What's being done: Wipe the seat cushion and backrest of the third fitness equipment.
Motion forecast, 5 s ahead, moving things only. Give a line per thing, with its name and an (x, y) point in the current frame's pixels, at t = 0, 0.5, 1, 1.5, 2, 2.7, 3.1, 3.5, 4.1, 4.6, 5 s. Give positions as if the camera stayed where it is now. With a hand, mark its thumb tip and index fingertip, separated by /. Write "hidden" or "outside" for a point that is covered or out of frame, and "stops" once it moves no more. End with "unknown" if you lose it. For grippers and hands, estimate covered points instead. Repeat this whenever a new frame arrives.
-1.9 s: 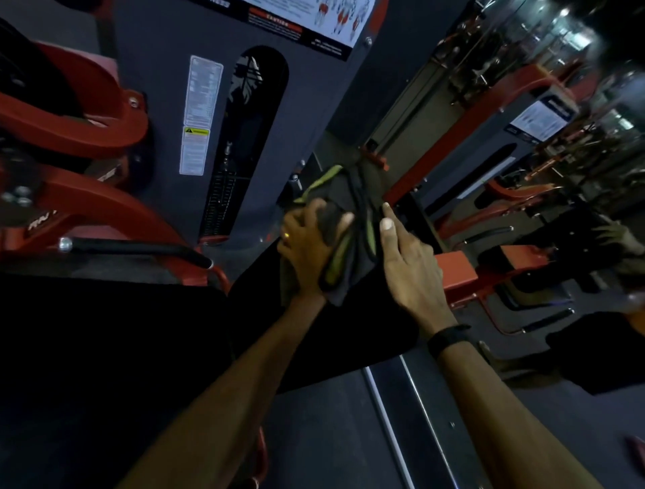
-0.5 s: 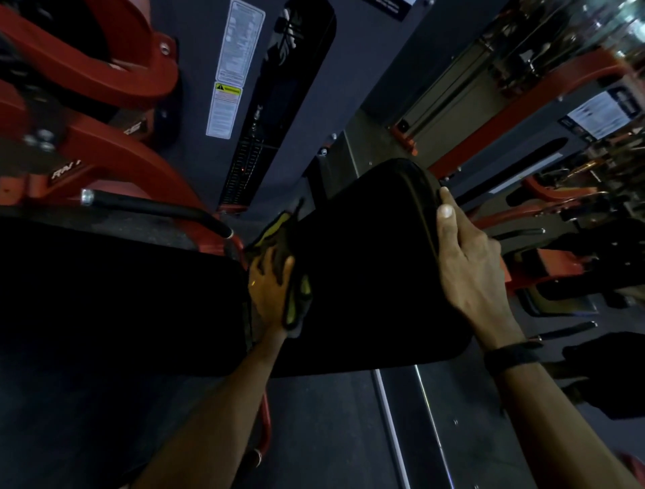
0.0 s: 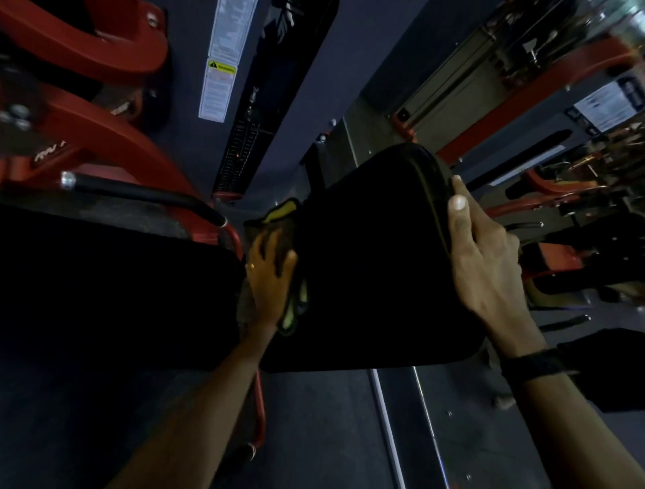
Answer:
dark gray and green cleaning cloth: (264, 292) (250, 324) (355, 259) (363, 264) (396, 216) (441, 322) (449, 329) hidden hidden hidden hidden
right hand: (457, 200)/(454, 203) (457, 193)/(453, 174) (477, 191)/(461, 171) (491, 191)/(458, 177) (532, 184)/(457, 193) (454, 289)/(450, 223) (477, 278)/(477, 269) unknown

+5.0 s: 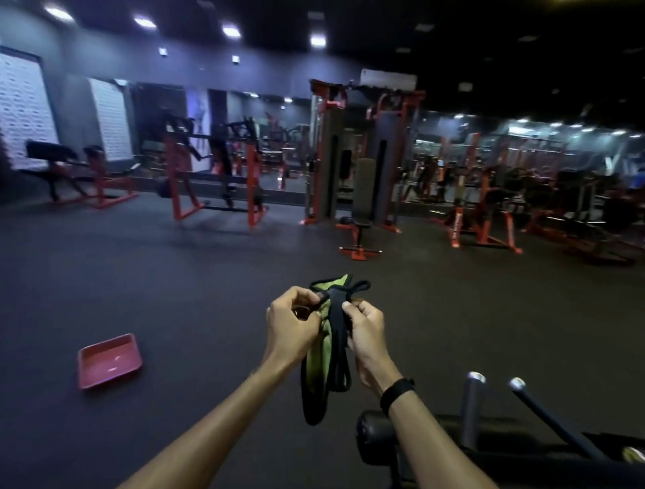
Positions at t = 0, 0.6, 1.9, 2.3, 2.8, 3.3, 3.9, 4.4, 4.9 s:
dark gray and green cleaning cloth: (328, 341) (226, 290) (235, 242) (257, 236) (249, 221) (258, 214) (290, 203) (307, 198) (323, 185)
left hand: (319, 312)/(318, 307) (232, 287)/(217, 281) (183, 217)/(192, 214) (202, 218)/(208, 218) (204, 204)/(209, 204) (216, 201)/(219, 199) (280, 181)/(281, 182) (307, 181)/(308, 181) (319, 184)/(318, 181)
right hand: (341, 306)/(333, 310) (245, 262)/(239, 267) (284, 230)/(286, 228) (298, 221)/(304, 223) (283, 209)/(288, 209) (290, 197)/(295, 197) (303, 181)/(305, 179) (308, 182)/(309, 183) (325, 175)/(325, 170)

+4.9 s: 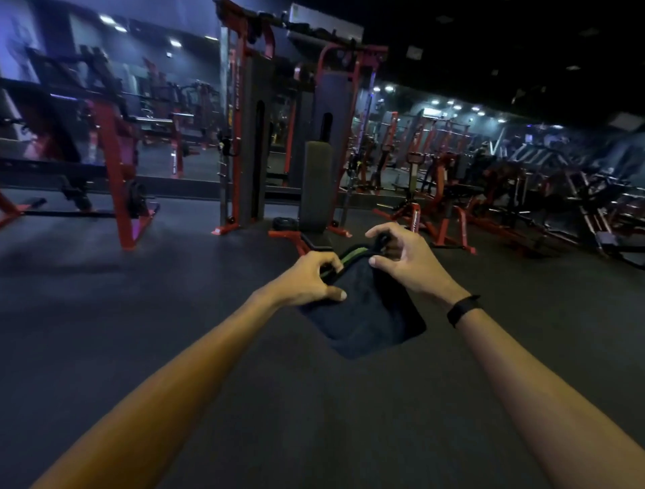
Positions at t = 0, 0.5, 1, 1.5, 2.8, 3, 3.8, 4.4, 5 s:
dark gray and green cleaning cloth: (365, 305) (359, 236) (338, 190) (351, 176) (420, 170) (430, 165) (456, 168) (467, 165) (478, 165)
left hand: (346, 296)/(340, 279) (342, 222)/(315, 227) (319, 167)/(312, 173) (337, 162)/(336, 162) (411, 163)/(410, 159) (423, 158)/(422, 154) (448, 160)/(449, 157) (460, 159)/(462, 154) (472, 159)/(473, 157)
right hand: (371, 260)/(368, 240) (380, 208)/(381, 195) (360, 172)/(361, 162) (370, 171)/(370, 166) (434, 162)/(434, 158) (444, 160)/(444, 156) (468, 163)/(468, 160) (478, 162)/(478, 159) (488, 160)/(488, 158)

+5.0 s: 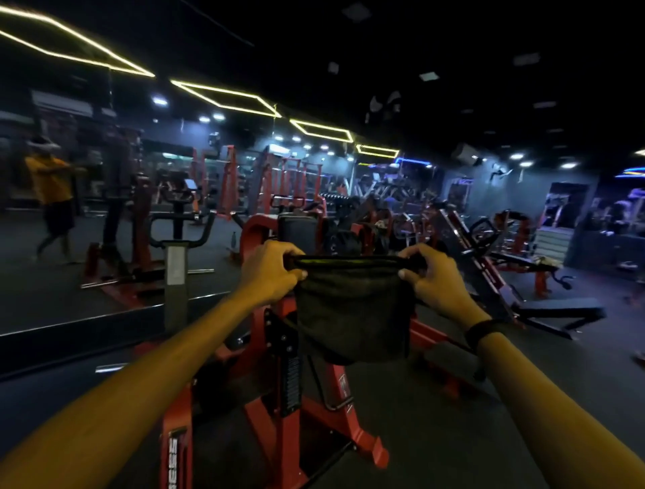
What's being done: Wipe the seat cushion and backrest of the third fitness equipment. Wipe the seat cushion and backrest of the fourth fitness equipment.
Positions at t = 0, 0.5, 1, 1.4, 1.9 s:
dark gray and green cleaning cloth: (354, 309) (329, 275) (316, 245) (299, 221) (306, 225)
left hand: (309, 276)/(310, 265) (299, 250)/(299, 244) (291, 229)/(290, 225) (277, 215)/(275, 214) (279, 203)/(270, 203)
right hand: (399, 273)/(399, 259) (363, 251)/(361, 244) (338, 228)/(338, 218) (294, 221)/(303, 200) (297, 212)/(296, 210)

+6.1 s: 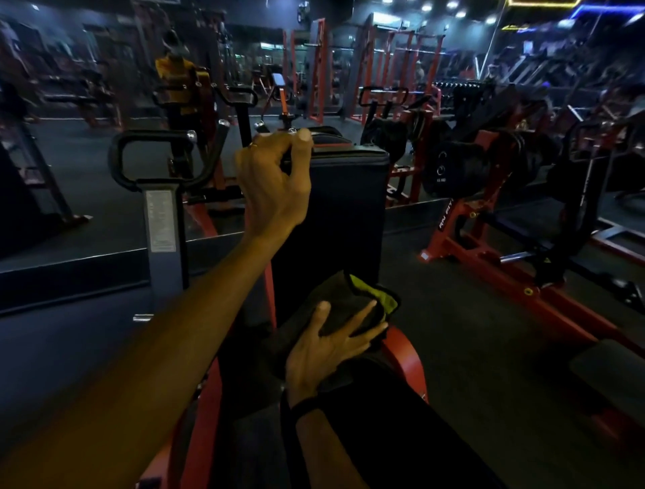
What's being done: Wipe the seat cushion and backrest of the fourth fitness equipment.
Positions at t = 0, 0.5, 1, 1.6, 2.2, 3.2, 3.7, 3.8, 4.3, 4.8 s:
dark gray and green cleaning cloth: hidden hidden (370, 305) (401, 420) (385, 403) (362, 410) (312, 417) (318, 443) outside outside

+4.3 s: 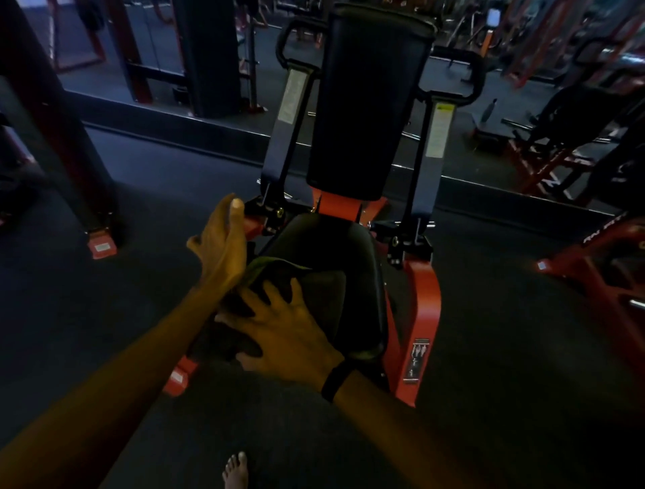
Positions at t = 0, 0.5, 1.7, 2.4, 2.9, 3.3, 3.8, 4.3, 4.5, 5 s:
dark gray and green cleaning cloth: (282, 308) (360, 319) (329, 232) (331, 237) (356, 259) (314, 255) (308, 324) (211, 406) outside hidden
left hand: (232, 203)/(234, 194) (283, 254)/(272, 229) (261, 249)/(250, 226) (257, 250)/(243, 228) (263, 252)/(247, 230) (261, 251)/(251, 233) (242, 274)/(237, 282) (145, 439)/(141, 438) outside unknown
right hand: (243, 356)/(225, 311) (344, 303)/(363, 275) (298, 225)/(305, 222) (301, 227)/(310, 221) (335, 246)/(346, 238) (265, 246)/(281, 243) (279, 285)/(306, 290) (245, 309)/(271, 322) outside/(152, 278) unknown

